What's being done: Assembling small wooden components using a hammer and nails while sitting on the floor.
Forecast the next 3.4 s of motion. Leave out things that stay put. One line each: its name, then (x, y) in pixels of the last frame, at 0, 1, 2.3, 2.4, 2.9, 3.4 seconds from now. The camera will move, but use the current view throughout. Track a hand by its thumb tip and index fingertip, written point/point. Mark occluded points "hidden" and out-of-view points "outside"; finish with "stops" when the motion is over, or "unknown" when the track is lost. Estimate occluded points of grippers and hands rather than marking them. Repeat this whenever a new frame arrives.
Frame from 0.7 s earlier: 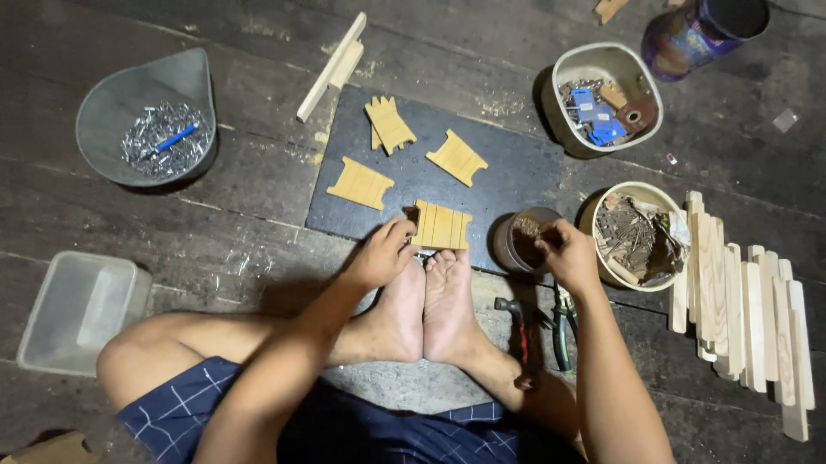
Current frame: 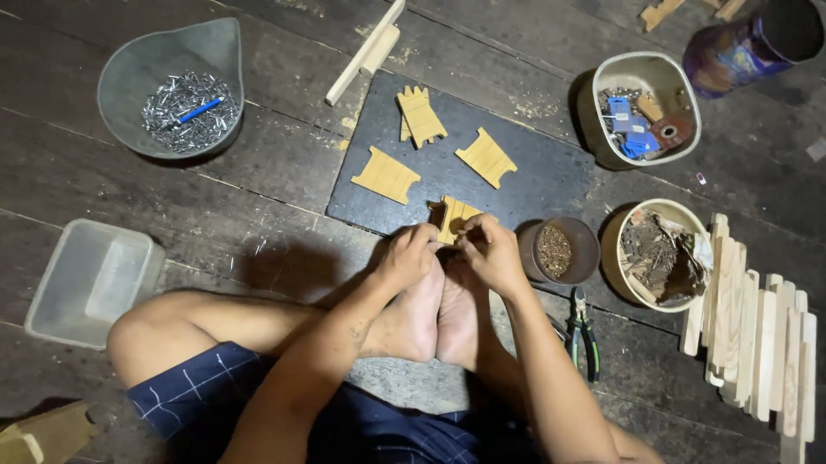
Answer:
claw hammer with red and black handle: hidden hidden (480, 275) (500, 283) (503, 271) (500, 339)
left hand: (437, 244)/(434, 241) (431, 246)/(431, 244) (437, 242)/(431, 240) (438, 242)/(433, 238) (436, 242)/(429, 239) (435, 239)/(438, 218)
right hand: (461, 241)/(464, 230) (463, 263)/(496, 257) (467, 288)/(483, 271) (465, 291)/(482, 275) (467, 276)/(489, 254) (485, 346)/(495, 321)

